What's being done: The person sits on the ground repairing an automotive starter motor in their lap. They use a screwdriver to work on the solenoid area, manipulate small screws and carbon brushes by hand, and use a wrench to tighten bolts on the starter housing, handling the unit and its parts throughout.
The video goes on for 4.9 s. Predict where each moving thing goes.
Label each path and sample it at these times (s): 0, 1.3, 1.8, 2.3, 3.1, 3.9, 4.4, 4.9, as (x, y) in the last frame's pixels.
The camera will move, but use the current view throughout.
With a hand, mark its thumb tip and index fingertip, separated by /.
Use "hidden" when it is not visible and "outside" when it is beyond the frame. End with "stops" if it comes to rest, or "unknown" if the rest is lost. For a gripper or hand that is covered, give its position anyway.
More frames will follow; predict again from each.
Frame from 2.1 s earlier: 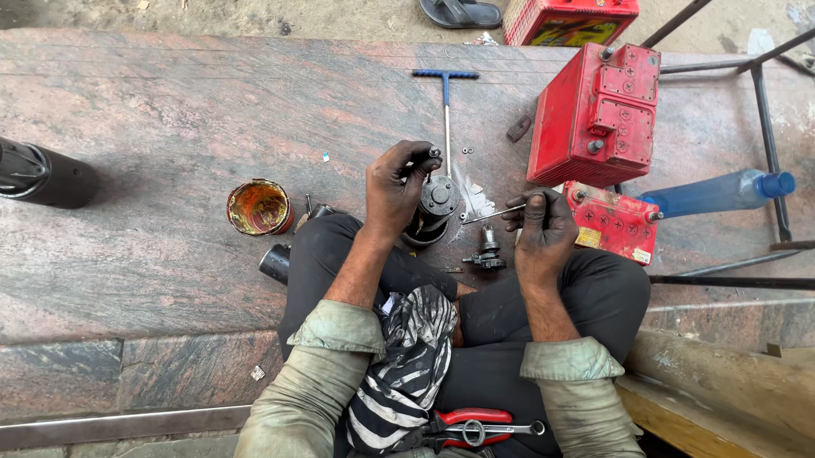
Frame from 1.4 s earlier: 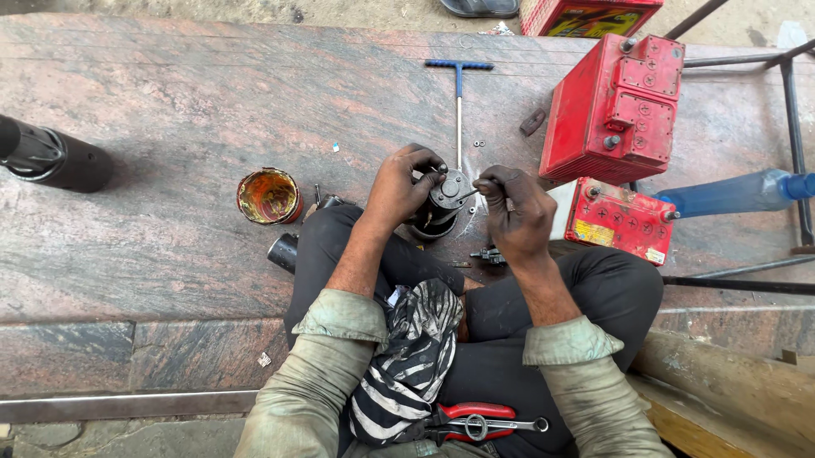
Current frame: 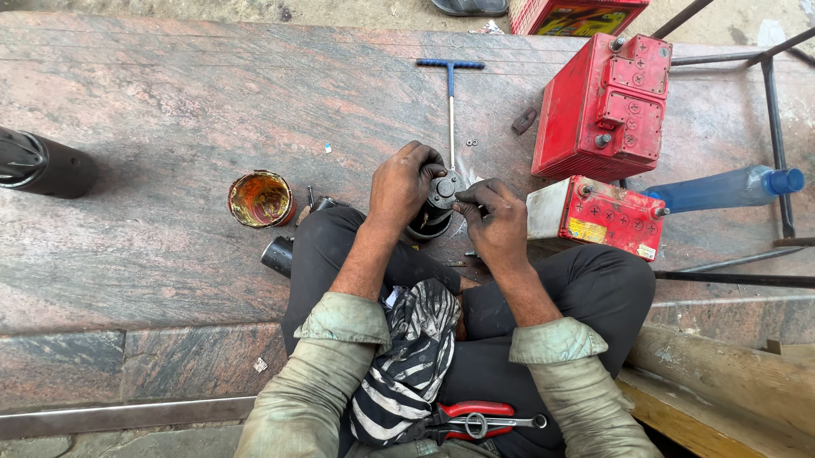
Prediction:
left hand: (440, 169)/(435, 160) (429, 172)/(438, 167) (443, 176)/(437, 162) (446, 184)/(436, 162) (445, 177)/(445, 170) (435, 178)/(452, 171) (440, 175)/(448, 171) (445, 179)/(443, 171)

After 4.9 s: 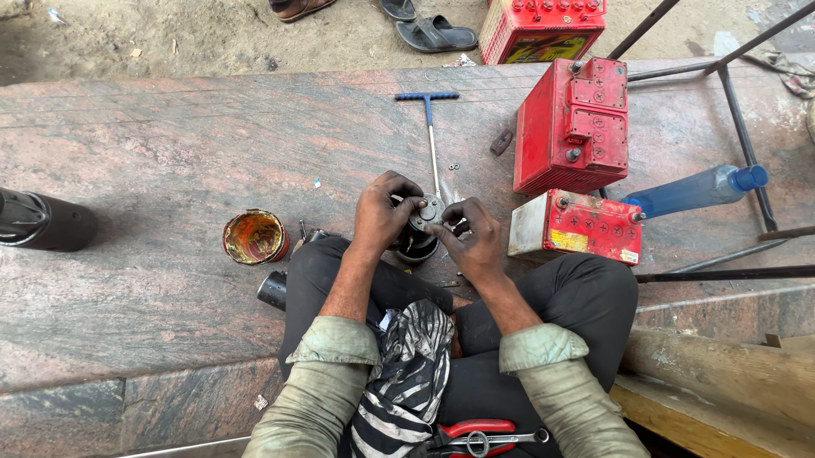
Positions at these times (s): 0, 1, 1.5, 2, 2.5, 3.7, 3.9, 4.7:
small steel spanner: (455, 226) (453, 224) (437, 225) hidden hidden hidden hidden hidden
left hand: (422, 203)/(419, 196) (419, 203)/(414, 194) (419, 201)/(410, 194) (417, 203)/(406, 195) (424, 208)/(405, 194) (411, 201)/(406, 198) (405, 204)/(411, 196) (420, 205)/(403, 198)

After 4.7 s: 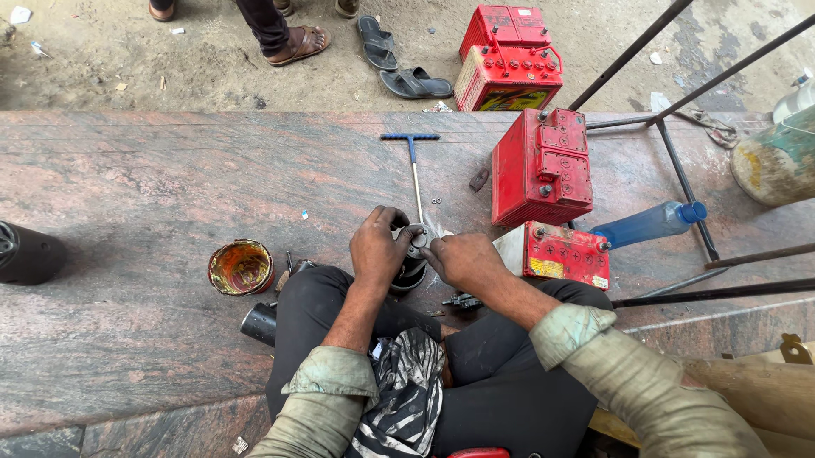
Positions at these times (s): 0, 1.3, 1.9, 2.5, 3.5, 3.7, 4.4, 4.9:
starter motor: (411, 257) (410, 259) (406, 261) (417, 273) (420, 272) stops
left hand: (418, 231)/(403, 224) (415, 229)/(398, 226) (401, 229)/(395, 224) (416, 220)/(401, 231) (422, 232)/(415, 217) (429, 222)/(415, 230) (413, 230)/(416, 216) (420, 228)/(411, 231)

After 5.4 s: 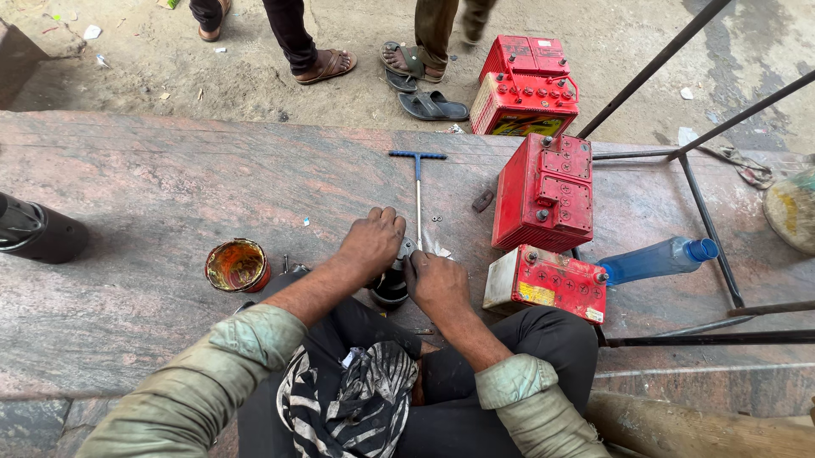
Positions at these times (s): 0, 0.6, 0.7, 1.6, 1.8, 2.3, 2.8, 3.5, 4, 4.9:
starter motor: (392, 275) (394, 275) (395, 276) (394, 271) (395, 273) (405, 275) (401, 282) (410, 283) (405, 286) (414, 267)
left hand: (390, 236)/(389, 227) (394, 236)/(388, 241) (394, 235)/(391, 239) (396, 234)/(388, 230) (400, 231)/(389, 228) (421, 253)/(408, 267) (414, 269)/(409, 257) (420, 271)/(416, 259) (417, 275)/(419, 259) (415, 264)/(404, 260)
right hand: (406, 263)/(418, 268) (411, 267)/(417, 262) (413, 265)/(418, 262) (412, 262)/(421, 264) (408, 258)/(420, 268) (429, 257)/(437, 257) (431, 265)/(436, 259) (434, 270)/(424, 236) (401, 274)/(409, 248) (410, 268)/(412, 230)

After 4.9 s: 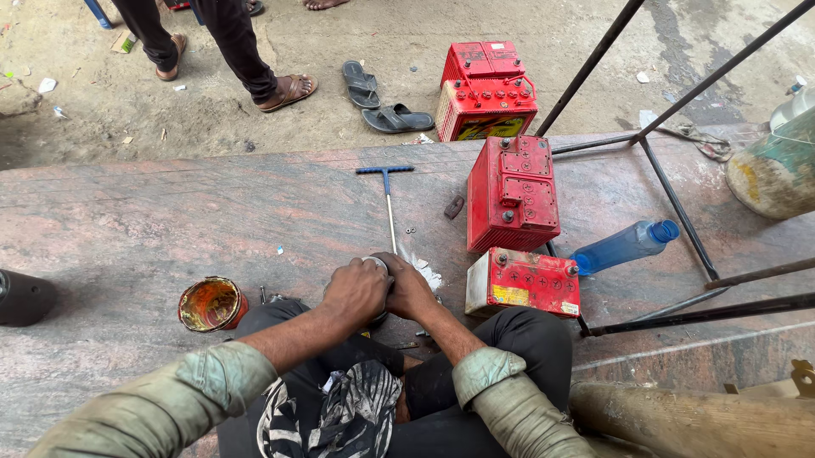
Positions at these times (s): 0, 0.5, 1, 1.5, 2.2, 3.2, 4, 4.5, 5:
starter motor: (377, 288) (371, 306) (365, 306) (368, 282) (367, 302) (371, 307) (371, 313) (352, 330) (335, 288)
left hand: (378, 284)/(368, 281) (378, 290)/(380, 275) (374, 298)/(388, 279) (381, 284)/(367, 280) (384, 292)/(385, 275) (375, 296)/(388, 272) (380, 300)/(378, 286) (346, 328)/(322, 287) (332, 301)/(317, 279)
right hand: (372, 290)/(369, 251) (365, 293)/(369, 261) (366, 297)/(373, 270) (366, 286)/(372, 250) (365, 291)/(371, 262) (366, 293)/(372, 260) (361, 311)/(363, 259) (372, 317)/(371, 300) (356, 292)/(362, 284)

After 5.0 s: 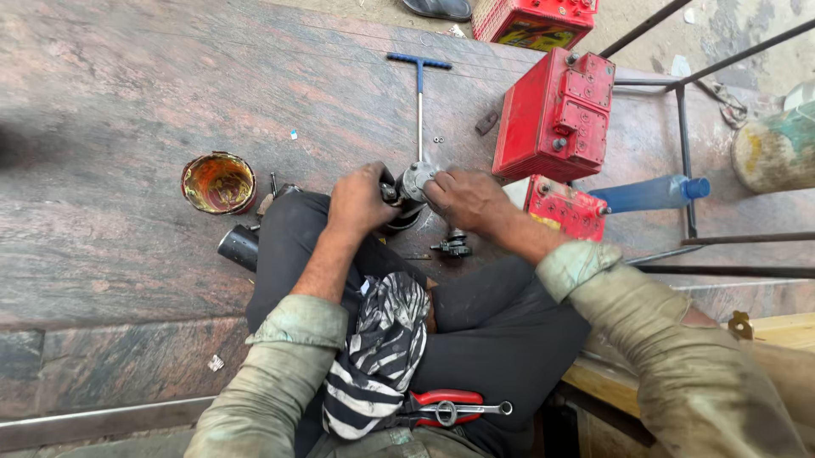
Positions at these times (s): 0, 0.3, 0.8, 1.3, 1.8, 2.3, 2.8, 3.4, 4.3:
black and white striped cloth: (378, 354) (378, 354) (378, 354) (396, 355) stops
thin flat metal file: hidden hidden hidden hidden hidden (434, 227) (403, 218) (409, 232) (416, 222)
left hand: (400, 206)/(385, 180) (395, 205)/(380, 181) (383, 253)/(361, 201) (412, 387)/(379, 377) (395, 219)/(386, 223) (397, 218)/(407, 226) (396, 214)/(407, 223) (390, 206)/(411, 223) (402, 206)/(424, 208)
right hand: (432, 201)/(440, 194) (423, 183)/(435, 200) (431, 249)/(428, 246) (402, 240)/(405, 242) (414, 260)/(417, 255) (434, 253)/(443, 236) (411, 239)/(412, 222) (414, 255)/(415, 225) (419, 233)/(420, 224)

